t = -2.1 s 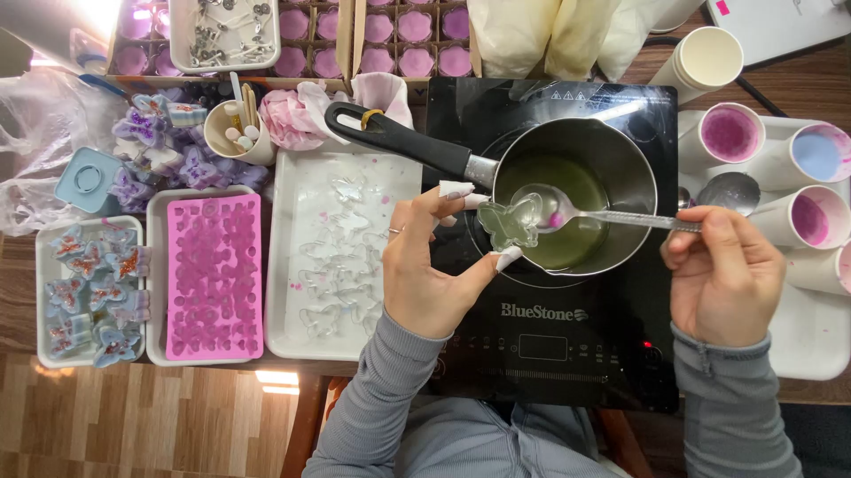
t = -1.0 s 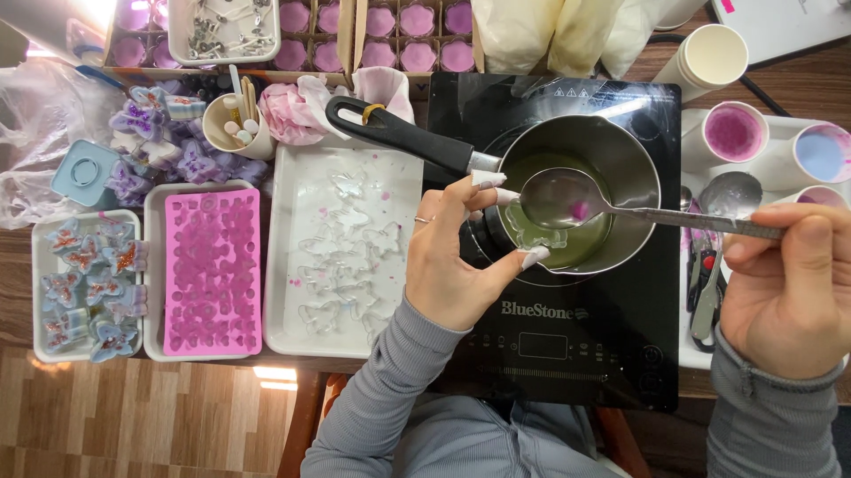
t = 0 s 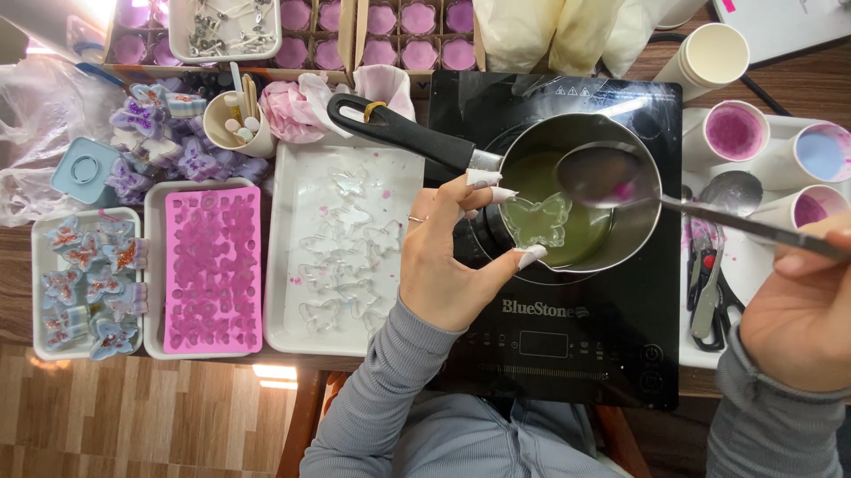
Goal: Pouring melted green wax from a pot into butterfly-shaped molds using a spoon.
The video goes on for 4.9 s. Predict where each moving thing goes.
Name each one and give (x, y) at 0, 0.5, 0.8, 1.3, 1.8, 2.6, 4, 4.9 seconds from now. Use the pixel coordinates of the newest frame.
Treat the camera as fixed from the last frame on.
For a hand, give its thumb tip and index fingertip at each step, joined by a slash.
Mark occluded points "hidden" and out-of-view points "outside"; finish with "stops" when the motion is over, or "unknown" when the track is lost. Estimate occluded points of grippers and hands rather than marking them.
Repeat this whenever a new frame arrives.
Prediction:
metal spoon with patterned handle: (698, 211) (636, 202) (619, 208) (627, 208) (622, 205) (605, 194) (604, 201) (604, 201)
clear butterfly mold: (537, 220) (530, 220) (525, 223) (514, 225) (498, 222) (494, 225) (490, 258) (350, 292)
left hand: (533, 250)/(484, 175) (524, 254)/(484, 178) (516, 256)/(479, 183) (503, 258)/(469, 188) (500, 254)/(452, 188) (498, 256)/(451, 192) (495, 285)/(451, 217) (372, 316)/(321, 259)
right hand: outside/(806, 253) (743, 208)/(708, 218) (702, 209)/(674, 215) (716, 192)/(691, 196) (704, 199)/(690, 198) (660, 213)/(653, 208) (523, 299)/(535, 238) (393, 309)/(377, 256)

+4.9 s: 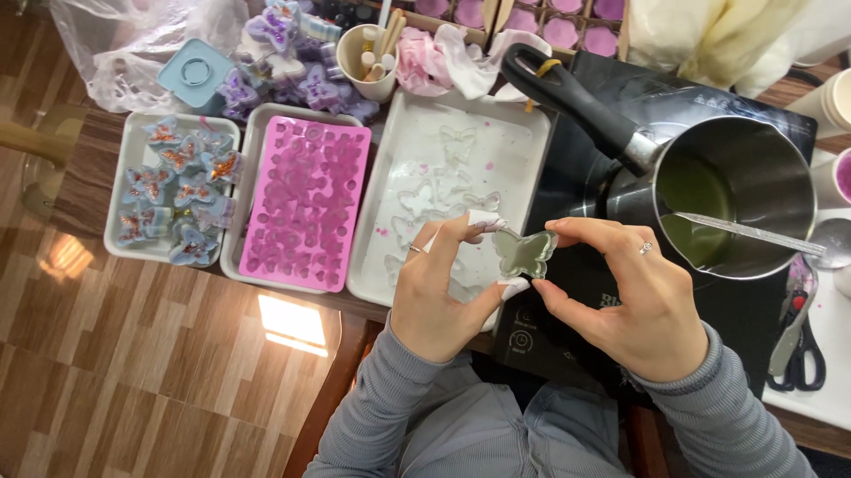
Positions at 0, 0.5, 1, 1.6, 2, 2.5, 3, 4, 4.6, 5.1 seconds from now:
clear butterfly mold: (524, 252) (433, 203) (390, 148) (396, 137) (409, 144) (411, 144) (402, 156) stops
clear butterfly mold: (456, 145) (456, 145) (456, 145) (456, 145) (456, 145) (456, 145) (451, 142) (441, 151) (468, 207) (567, 260)
left hand: (511, 285)/(485, 215) (429, 236)/(401, 180) (392, 192)/(361, 137) (394, 186)/(370, 136) (404, 194)/(390, 147) (405, 192)/(392, 144) (409, 181)/(390, 135) (424, 182)/(402, 125) (462, 224)/(449, 165) (559, 278)/(563, 218)
right hand: (543, 282)/(562, 223) (457, 238)/(459, 180) (412, 178)/(412, 130) (411, 161)/(411, 122) (420, 166)/(419, 133) (418, 166)/(424, 141) (445, 142)/(441, 122) (447, 151)/(442, 117) (484, 215)/(477, 165) (768, 235)/(805, 221)

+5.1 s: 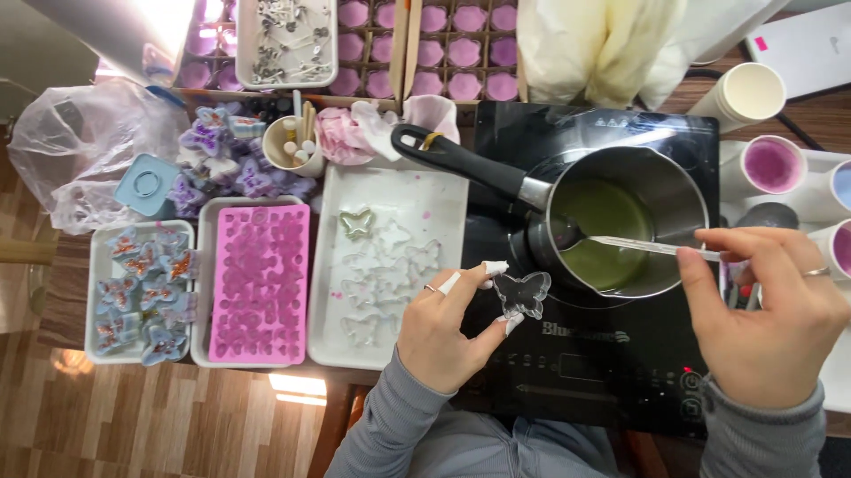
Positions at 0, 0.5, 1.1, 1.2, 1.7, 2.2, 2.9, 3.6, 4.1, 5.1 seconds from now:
metal spoon with patterned handle: (632, 244) (631, 236) (630, 233) (634, 235) (648, 220) (672, 230) (678, 213) (688, 222) (638, 259) (707, 216)
clear butterfly mold: (521, 293) (538, 283) (530, 271) (532, 270) (532, 271) (535, 273) (536, 273) (531, 271) (535, 272) (594, 244)
left hand: (507, 319)/(497, 265) (532, 307)/(514, 256) (525, 294)/(508, 247) (526, 292)/(509, 244) (525, 295)/(510, 245) (533, 293)/(516, 246) (529, 298)/(516, 248) (521, 296)/(511, 247) (537, 301)/(515, 248) (581, 275)/(565, 220)
right hand: (686, 250)/(712, 235) (705, 247)/(719, 244) (714, 234)/(721, 228) (692, 248)/(697, 230) (705, 238)/(705, 221) (729, 244)/(729, 227) (740, 227)/(744, 209) (779, 227)/(768, 217) (724, 249)/(708, 242) outside/(828, 243)

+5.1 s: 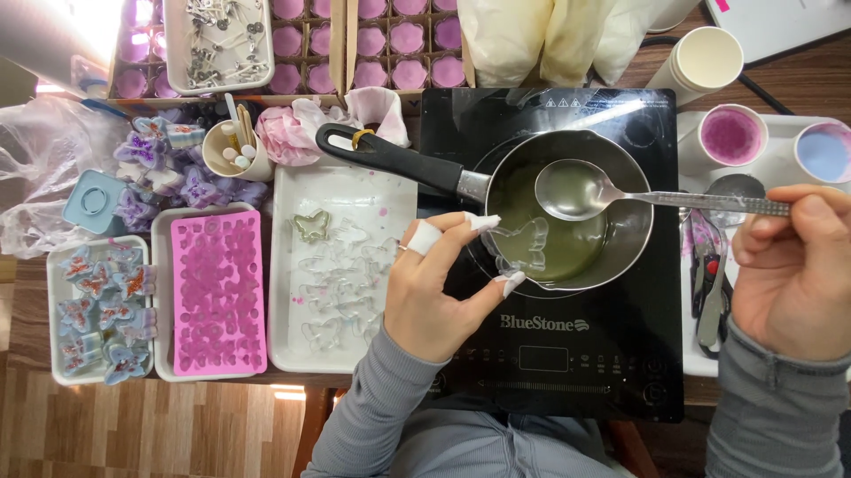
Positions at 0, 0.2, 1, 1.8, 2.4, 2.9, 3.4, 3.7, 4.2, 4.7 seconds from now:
metal spoon with patterned handle: (665, 198) (670, 206) (664, 232) (665, 193) (597, 202) (593, 229) (641, 191) (661, 188) (652, 223) (664, 243)
clear butterfly mold: (520, 244) (527, 243) (533, 241) (526, 239) (513, 227) (505, 230) (520, 238) (530, 238) (542, 242) (539, 243)
left hand: (508, 278)/(483, 222) (518, 273)/(496, 214) (524, 269)/(505, 211) (519, 272)/(498, 217) (510, 258)/(482, 207) (504, 261)/(474, 208) (513, 271)/(488, 216) (524, 266)/(502, 215) (538, 272)/(513, 216) (537, 274)/(512, 218)
right hand: (808, 211)/(781, 222) (816, 216)/(787, 229) (822, 260)/(783, 257) (809, 210)/(776, 216) (674, 200)/(661, 192) (695, 214)/(676, 211) (770, 195)/(747, 198) (816, 184)/(784, 194) (808, 222)/(780, 232) (835, 260)/(799, 269)

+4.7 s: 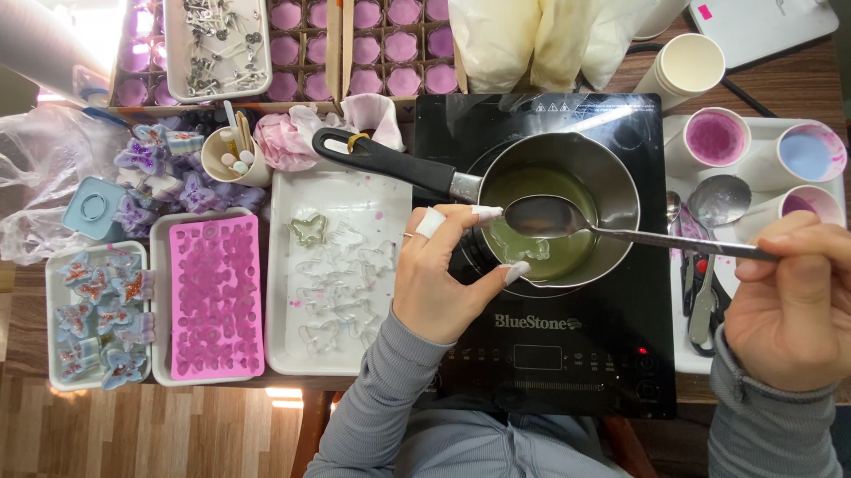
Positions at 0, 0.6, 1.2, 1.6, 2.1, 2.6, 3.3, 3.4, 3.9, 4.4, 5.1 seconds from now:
metal spoon with patterned handle: (644, 238) (683, 199) (600, 209) (595, 214) (578, 203) stops
clear butterfly mold: (519, 238) (511, 236) (495, 240) (493, 243) (480, 252) (424, 269) (311, 260) (298, 248) (287, 199) (324, 181) (338, 183)
left hand: (518, 268)/(493, 213) (509, 267)/(484, 215) (491, 269)/(467, 221) (491, 273)/(464, 224) (477, 282)/(450, 234) (429, 298)/(398, 249) (324, 291)/(288, 244) (310, 281)/(273, 239) (290, 249)/(275, 220) (310, 247)/(293, 211) (322, 249)/(307, 219)
right hand: (801, 251)/(769, 260) (826, 218)/(796, 230) (661, 226)/(656, 220) (644, 240)/(650, 230) (608, 252)/(633, 242) (450, 296)/(443, 240) (329, 283)/(311, 235) (322, 269)/(304, 226) (305, 222)/(292, 179) (333, 199)/(332, 168) (348, 199)/(346, 170)

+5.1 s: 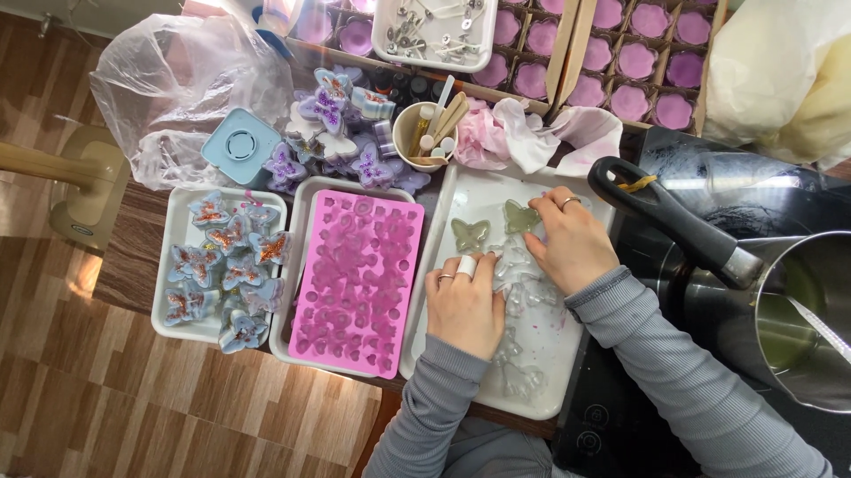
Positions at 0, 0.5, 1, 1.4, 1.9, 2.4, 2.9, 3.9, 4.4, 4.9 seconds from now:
metal spoon with patterned handle: (818, 325) (818, 325) (818, 325) (818, 325) (818, 325) (818, 325) (818, 325) (819, 322) (850, 322) (754, 335)
clear butterfly mold: (508, 258) (508, 258) (508, 258) (505, 263) (514, 273) (616, 336) (689, 381) (701, 379) stops
left hand: (500, 294)/(492, 255) (499, 290)/(491, 254) (499, 289)/(489, 252) (498, 293)/(489, 256) (514, 309)/(484, 249) (626, 384)/(613, 328) (717, 440)/(707, 381) (735, 436)/(727, 373) stops
right hand: (526, 237)/(534, 204) (521, 266)/(526, 240) (517, 268)/(519, 244) (518, 270)/(523, 263) (545, 295)/(550, 285) (701, 397)/(727, 379) outside outside outside outside

